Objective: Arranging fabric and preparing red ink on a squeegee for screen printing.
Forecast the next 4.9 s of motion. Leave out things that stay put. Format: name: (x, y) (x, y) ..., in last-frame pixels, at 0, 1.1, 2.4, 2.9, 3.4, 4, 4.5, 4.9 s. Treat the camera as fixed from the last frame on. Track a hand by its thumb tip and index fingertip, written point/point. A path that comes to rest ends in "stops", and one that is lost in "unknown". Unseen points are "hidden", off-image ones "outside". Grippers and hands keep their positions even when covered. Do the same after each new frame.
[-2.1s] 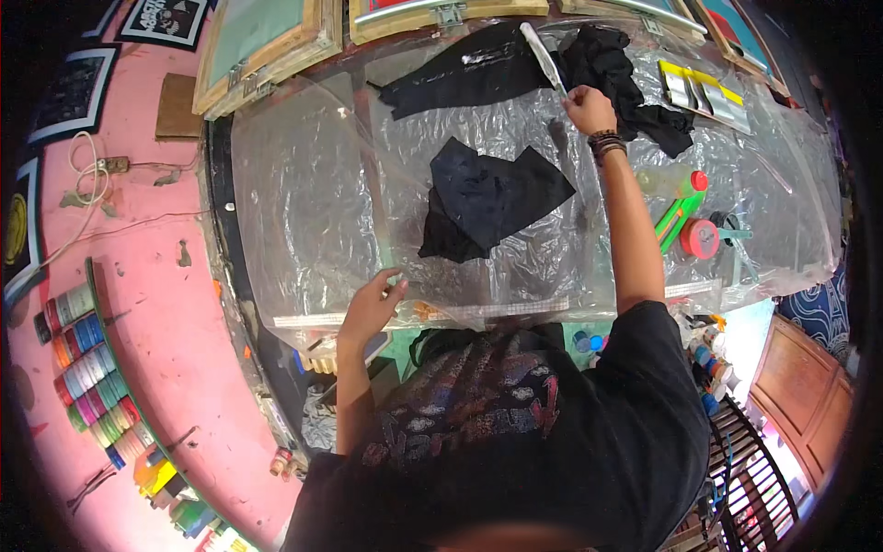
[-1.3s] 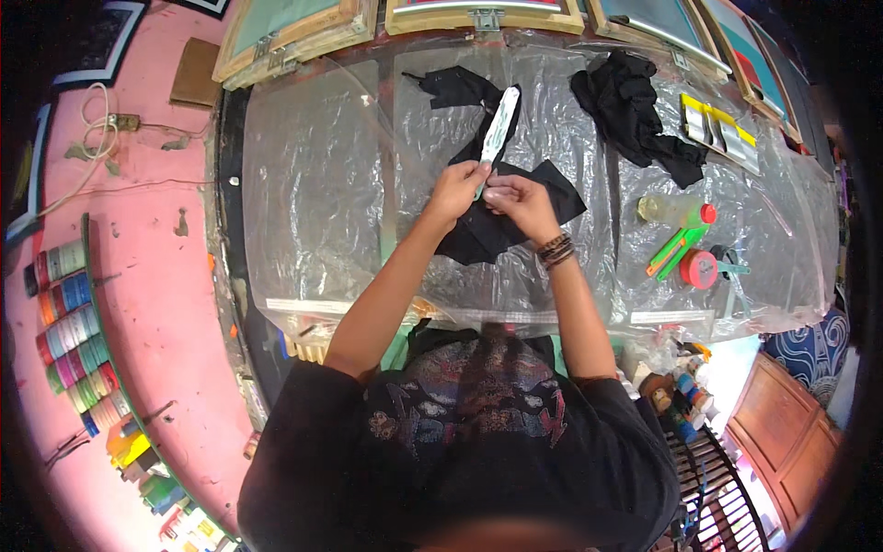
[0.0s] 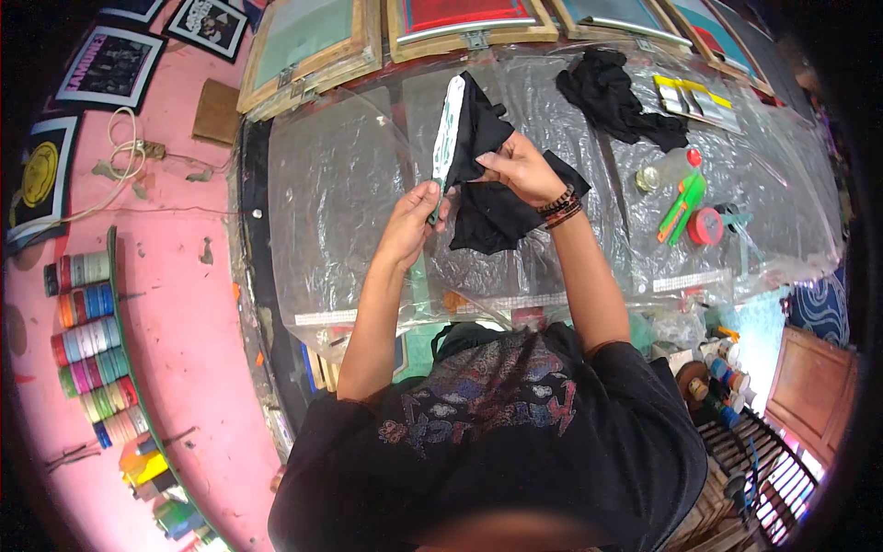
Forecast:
mint green plastic ink spatula: (444, 146) (407, 194) (469, 161) (459, 156) (483, 153) (499, 169) (500, 171) (491, 167)
black ink-stained rag: (479, 127) (474, 107) (493, 162) (479, 162) (482, 166) (495, 162) (514, 143) (506, 141)
left hand: (436, 185)/(451, 196) (392, 223)/(415, 223) (462, 212)/(476, 218) (461, 211)/(468, 220) (472, 214)/(482, 228) (471, 222)/(482, 240) (475, 215)/(482, 232) (469, 216)/(475, 229)
right hand: (481, 156)/(467, 141) (427, 132)/(400, 118) (528, 189)/(527, 163) (488, 187)/(493, 164) (466, 199)/(480, 202) (480, 179)/(493, 193) (493, 159)/(497, 189) (487, 158)/(475, 173)

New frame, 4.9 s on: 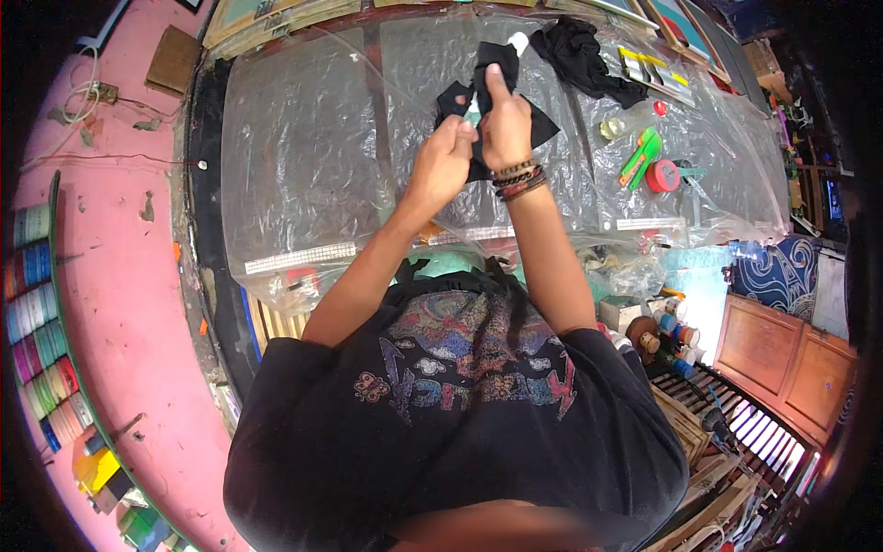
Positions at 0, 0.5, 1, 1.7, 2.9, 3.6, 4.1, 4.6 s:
mint green plastic ink spatula: (494, 80) (496, 46) (549, 69) (526, 95) (447, 82) (447, 69) (463, 61) (478, 88)
black ink-stained rag: (494, 72) (483, 59) (548, 63) (567, 48) (525, 60) (470, 79) (464, 77) (508, 32)
left hand: (469, 121)/(469, 139) (461, 112)/(471, 130) (504, 114)/(501, 139) (493, 125)/(485, 150) (420, 127)/(431, 148) (431, 114)/(449, 133) (440, 113)/(454, 140) (456, 133)/(453, 158)
right hand: (493, 70)/(477, 84) (466, 87)/(461, 107) (539, 72)/(521, 83) (569, 52)/(554, 53) (524, 71)/(540, 53) (474, 92)/(469, 96) (459, 98)/(470, 114) (513, 38)/(508, 54)

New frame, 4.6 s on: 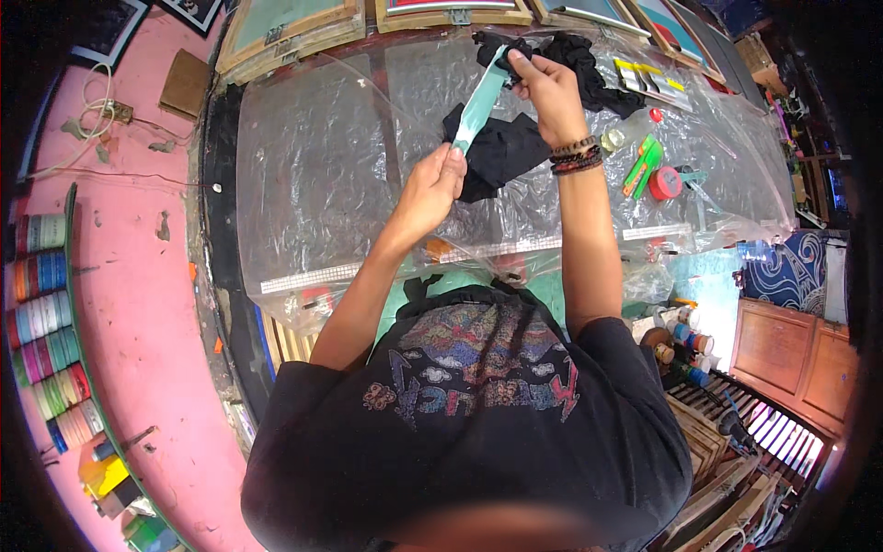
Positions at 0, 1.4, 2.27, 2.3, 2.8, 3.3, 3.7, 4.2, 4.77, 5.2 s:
mint green plastic ink spatula: (479, 108) (484, 71) (464, 87) (470, 84) (495, 106) (471, 100) (476, 103) (473, 96) (467, 93) (479, 127)
black ink-stained rag: (504, 52) (466, 85) (484, 102) (474, 95) (522, 53) (487, 75) (479, 92) (461, 117) (457, 118) (503, 77)
left hand: (460, 151)/(459, 175) (460, 117)/(451, 131) (448, 138)/(446, 157) (452, 137)/(449, 155) (474, 157)/(466, 172) (457, 149)/(455, 171) (458, 155)/(454, 173) (455, 149)/(443, 161) (453, 148)/(440, 159) (463, 165)/(450, 172)
right hand: (508, 58)/(505, 74) (475, 92)/(473, 105) (501, 92)/(498, 111) (490, 100)/(487, 118) (536, 55)/(538, 75) (512, 115)/(499, 78) (513, 125)/(490, 99) (490, 144)/(470, 122) (495, 123)/(476, 101) (529, 86)/(520, 66)

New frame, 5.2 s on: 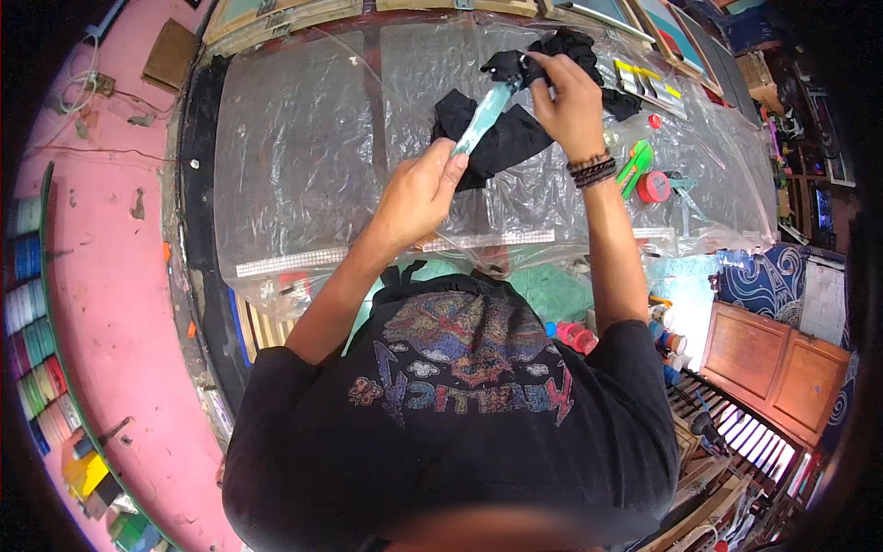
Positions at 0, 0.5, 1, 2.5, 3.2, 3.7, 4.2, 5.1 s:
mint green plastic ink spatula: (483, 119) (474, 135) (470, 157) (398, 146) (381, 100) (444, 87) (450, 75) (467, 47)
black ink-stained rag: (512, 69) (555, 99) (646, 316) hidden hidden hidden hidden hidden
black fabric scrap: (472, 135) (472, 135) (472, 135) (472, 135) (472, 121) (527, 54) (464, 95) (452, 61)
left hand: (464, 157)/(447, 162) (440, 175)/(429, 183) (430, 183)/(424, 198) (392, 197)/(398, 214) (372, 143)/(384, 148) (422, 114)/(426, 124) (449, 125)/(442, 126) (444, 98)/(448, 114)
right hand: (538, 81)/(532, 60) (566, 104)/(568, 92) (644, 329)/(653, 323) (661, 262)/(654, 264) (494, 144)/(507, 145) (543, 92)/(547, 87) (465, 135)/(480, 124) (479, 79)/(478, 103)

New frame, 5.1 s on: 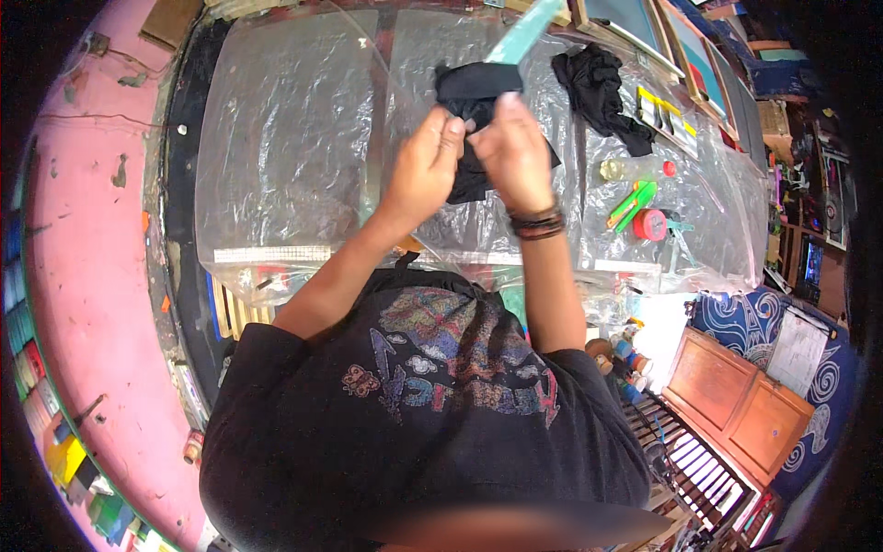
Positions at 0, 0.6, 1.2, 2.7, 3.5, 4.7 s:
mint green plastic ink spatula: (495, 65) (498, 89) (494, 86) (495, 141) (482, 133) (489, 106)
black fabric scrap: (479, 90) (471, 110) (441, 123) (538, 90) (561, 57) (455, 121)
left hand: (458, 121)/(458, 136) (445, 137)/(448, 159) (457, 145)/(455, 155) (457, 197)/(447, 203) (438, 190)/(429, 199) (425, 139)/(431, 162)
right hand: (501, 105)/(495, 132) (482, 100)/(476, 107) (469, 108)/(460, 127) (545, 61)/(536, 75) (566, 76)/(564, 62) (475, 149)/(447, 123)

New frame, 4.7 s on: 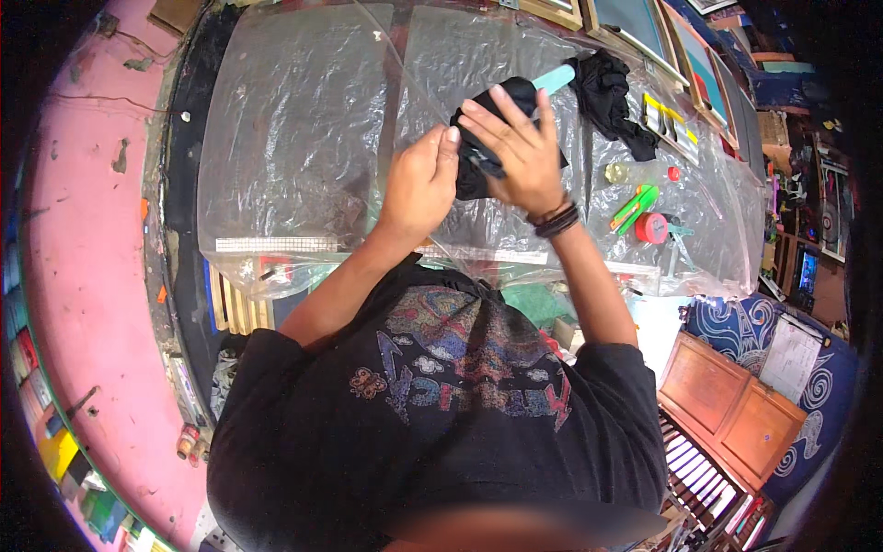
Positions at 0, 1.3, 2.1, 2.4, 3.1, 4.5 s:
mint green plastic ink spatula: (513, 103) (487, 118) (494, 118) (489, 127) (478, 150) (499, 154)
black fabric scrap: (497, 113) (512, 105) (467, 126) (470, 144) (485, 150) (558, 181)
left hand: (450, 131)/(452, 155) (443, 137)/(452, 166) (454, 145)/(453, 162) (458, 156)/(445, 154) (450, 154)/(441, 151) (434, 175)/(431, 176)
right hand: (494, 144)/(470, 117) (524, 126)/(500, 113) (510, 139)/(476, 125) (508, 156)/(483, 133) (508, 159)/(496, 139) (591, 148)/(573, 142)

